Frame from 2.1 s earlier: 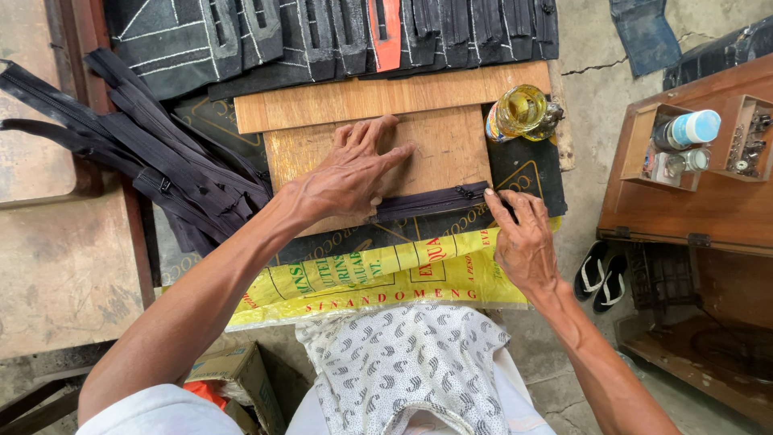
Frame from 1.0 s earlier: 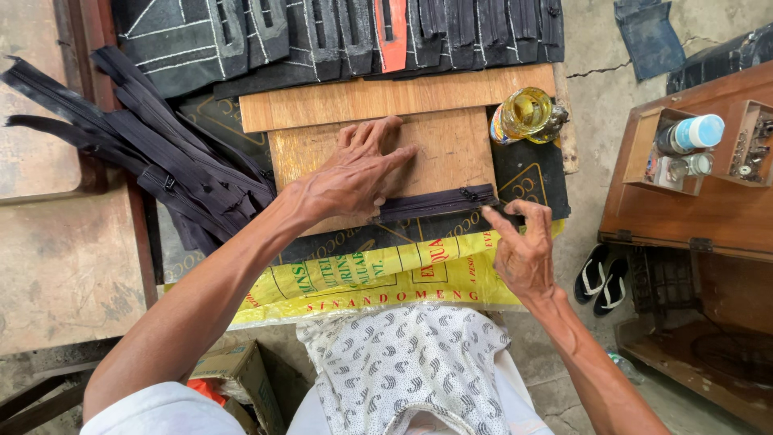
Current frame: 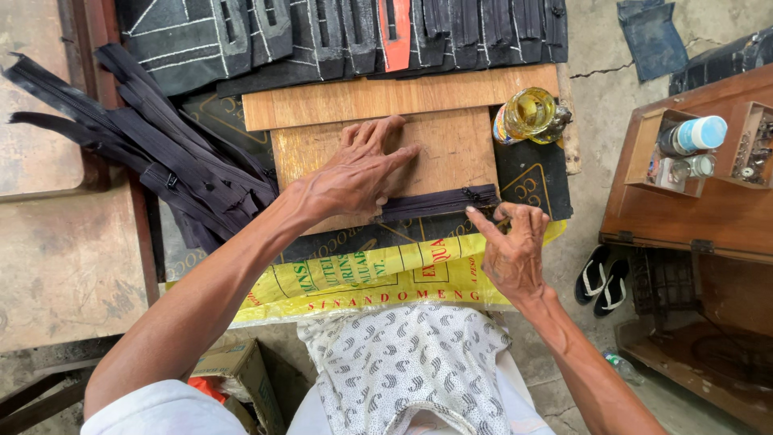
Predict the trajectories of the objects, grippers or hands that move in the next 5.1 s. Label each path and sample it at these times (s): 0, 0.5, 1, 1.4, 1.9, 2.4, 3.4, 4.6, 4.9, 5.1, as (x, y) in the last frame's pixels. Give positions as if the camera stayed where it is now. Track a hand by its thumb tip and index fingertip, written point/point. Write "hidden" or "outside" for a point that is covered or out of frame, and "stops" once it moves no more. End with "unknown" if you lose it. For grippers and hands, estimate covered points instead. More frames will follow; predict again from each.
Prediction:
left hand: (375, 203)/(415, 147) (373, 204)/(414, 148) (374, 204)/(414, 149) (374, 206)/(414, 148) (370, 210)/(412, 147) (373, 206)/(414, 145) (371, 203)/(414, 145) (376, 202)/(382, 197) stops
right hand: (492, 231)/(466, 208) (549, 170)/(533, 161) (553, 133)/(547, 127) (457, 266)/(467, 213) (429, 280)/(444, 211) (414, 285)/(421, 214) (406, 282)/(392, 215) (472, 269)/(477, 202) (473, 265)/(472, 200) (476, 263)/(461, 210)

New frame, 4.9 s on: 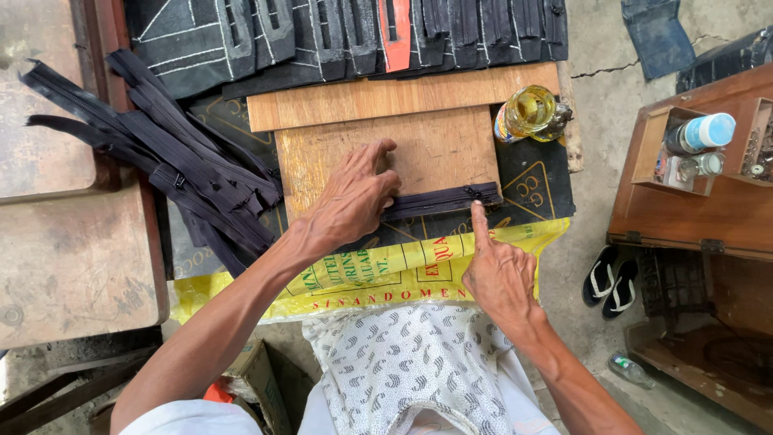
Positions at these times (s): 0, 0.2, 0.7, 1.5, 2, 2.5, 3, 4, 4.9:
short dark navy zipper: (440, 201) (440, 200) (436, 199) (442, 193) (440, 163) (430, 194) (431, 196) (431, 199) (436, 201)
left hand: (384, 204)/(390, 197) (386, 205)/(391, 196) (376, 211)/(385, 201) (394, 196)/(396, 179) (368, 137)/(382, 101) (369, 207)/(377, 198) (376, 211)/(379, 202) (379, 228)/(412, 211) (375, 232)/(411, 218)
right hand: (481, 266)/(480, 201) (483, 264)/(468, 211) (519, 254)/(498, 191) (489, 192)/(498, 132) (439, 170)/(486, 74) (445, 189)/(491, 136) (446, 192)/(486, 142) (486, 196)/(524, 151) (487, 199)/(522, 152)

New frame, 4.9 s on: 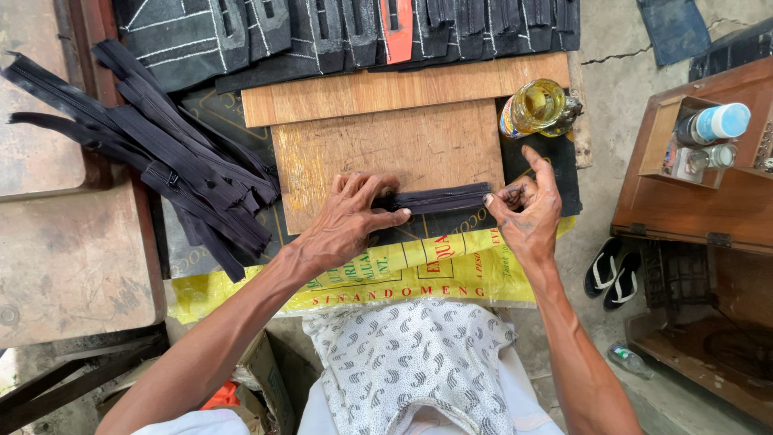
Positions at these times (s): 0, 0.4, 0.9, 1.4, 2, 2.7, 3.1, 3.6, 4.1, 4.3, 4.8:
left hand: (373, 231)/(409, 218) (372, 227)/(411, 217) (381, 228)/(418, 216) (384, 228)/(426, 218) (385, 225)/(426, 217) (384, 225)/(428, 215) (382, 226)/(427, 217) (383, 221)/(431, 210) (382, 215)/(407, 161) (381, 214)/(398, 151) (363, 173)/(351, 117)
right hand: (487, 197)/(523, 149) (489, 206)/(522, 168) (449, 210)/(509, 167) (499, 206)/(540, 173) (512, 198)/(518, 157) (568, 133)/(531, 112) (585, 145)/(564, 123) (530, 218)/(533, 201) (485, 269)/(497, 197) (479, 271)/(495, 197) (442, 276)/(430, 207)

